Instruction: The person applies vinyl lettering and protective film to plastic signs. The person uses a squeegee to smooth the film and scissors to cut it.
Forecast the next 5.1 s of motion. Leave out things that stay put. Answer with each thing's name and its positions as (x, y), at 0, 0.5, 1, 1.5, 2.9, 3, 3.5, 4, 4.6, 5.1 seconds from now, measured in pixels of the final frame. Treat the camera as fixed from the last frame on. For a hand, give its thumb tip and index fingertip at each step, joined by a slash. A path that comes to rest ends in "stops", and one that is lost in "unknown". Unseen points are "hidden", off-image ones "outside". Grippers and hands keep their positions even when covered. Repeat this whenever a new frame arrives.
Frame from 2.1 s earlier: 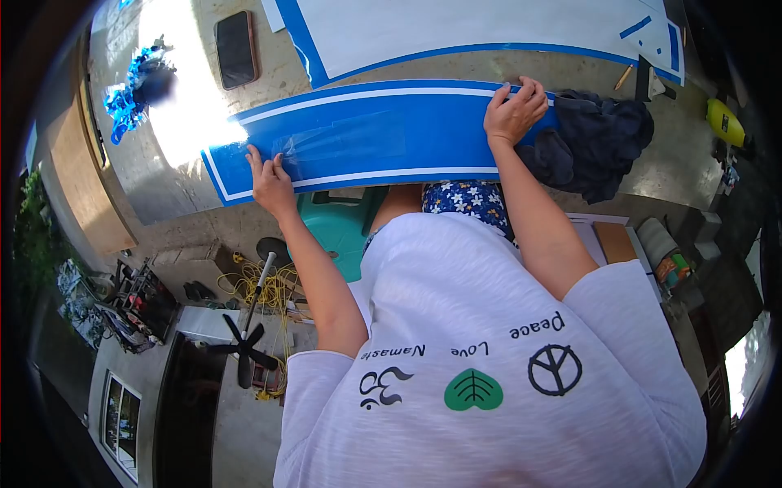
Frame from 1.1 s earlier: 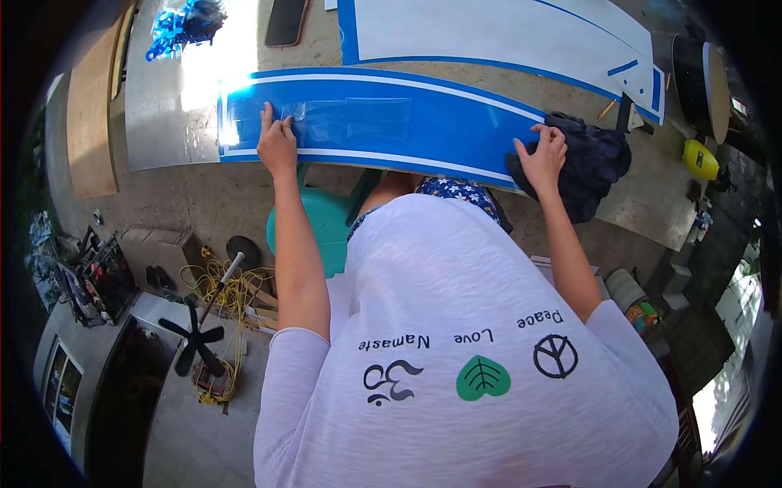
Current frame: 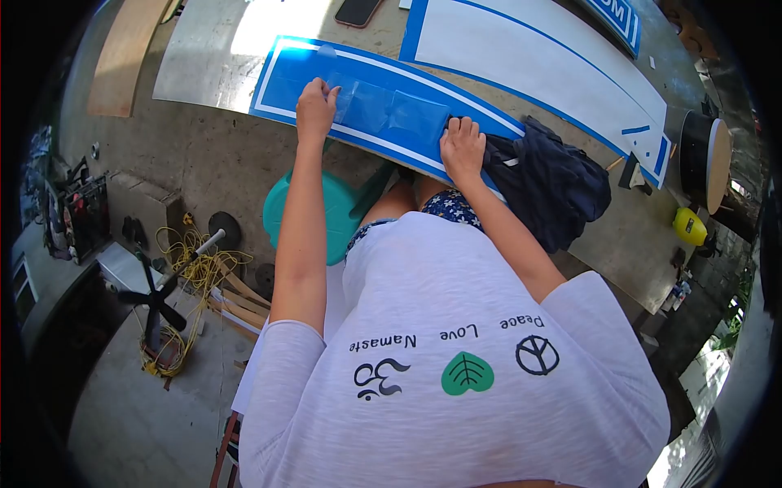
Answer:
clear plastic film strip: (389, 112) (389, 111) (406, 112) (385, 106) (390, 111) (393, 110) (404, 114) (409, 113) stops
left hand: (337, 88)/(325, 95) (338, 90)/(331, 94) (363, 98)/(357, 108) (356, 102)/(359, 95) (366, 89)/(365, 90) (370, 90)/(367, 90) (374, 84)/(380, 91) (402, 104)/(405, 111) (410, 106)/(404, 108) (410, 104)/(404, 107)
right hand: (444, 132)/(452, 128) (509, 163)/(516, 155) (400, 106)/(375, 109) (372, 97)/(369, 88) (365, 118)/(384, 98) (358, 117)/(380, 98) (396, 116)/(402, 93) (416, 114)/(413, 96) (412, 113)/(430, 100) (396, 130)/(419, 113)

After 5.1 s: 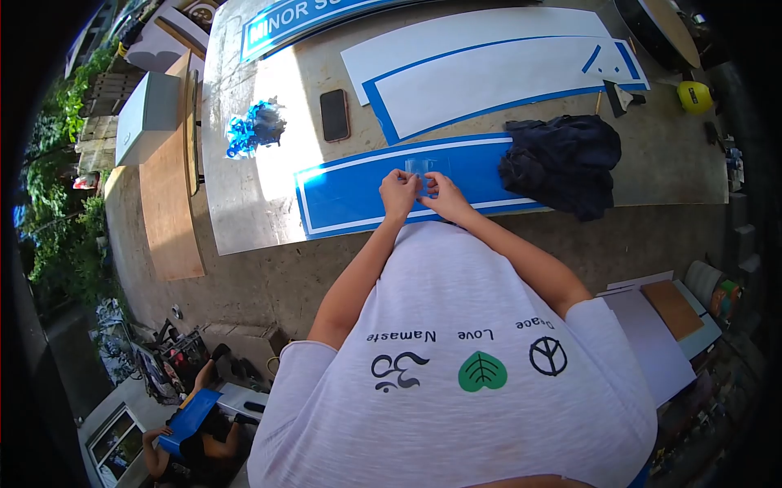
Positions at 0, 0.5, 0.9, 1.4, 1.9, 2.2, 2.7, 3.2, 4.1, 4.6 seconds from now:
clear plastic film strip: (422, 177) (430, 179) (435, 179) (436, 176) (440, 173) (440, 171) (440, 173) (436, 175) (427, 176) (429, 170)
left hand: (415, 175)/(412, 180) (416, 168)/(421, 172) (421, 175)/(422, 176) (424, 181)/(427, 181) (422, 187)/(426, 191) (420, 187)/(424, 191) (420, 186)/(423, 191) (418, 188)/(421, 192) (415, 180)/(416, 181) (429, 171)/(426, 171)
right hand: (417, 200)/(426, 177) (427, 185)/(426, 171) (434, 184)/(424, 170) (435, 179)/(427, 169) (441, 176)/(434, 163) (441, 173)/(433, 162) (440, 174)/(434, 163) (435, 176)/(429, 165) (431, 176)/(424, 171) (433, 181)/(423, 175)

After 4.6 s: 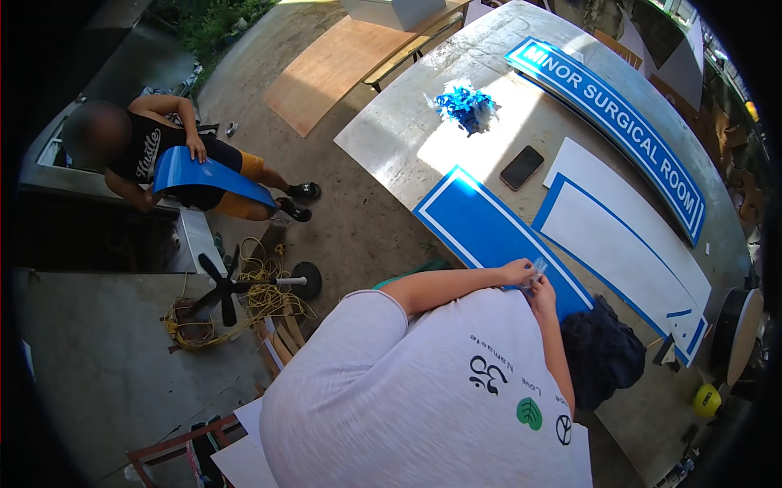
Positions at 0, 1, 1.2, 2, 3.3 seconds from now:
clear plastic film strip: (536, 271) (535, 269) (532, 270) (533, 271) (521, 270)
right hand: (532, 279)/(530, 269) (533, 277)/(530, 266) (532, 277)/(526, 266) (530, 285)/(529, 268) (538, 289)/(539, 283)

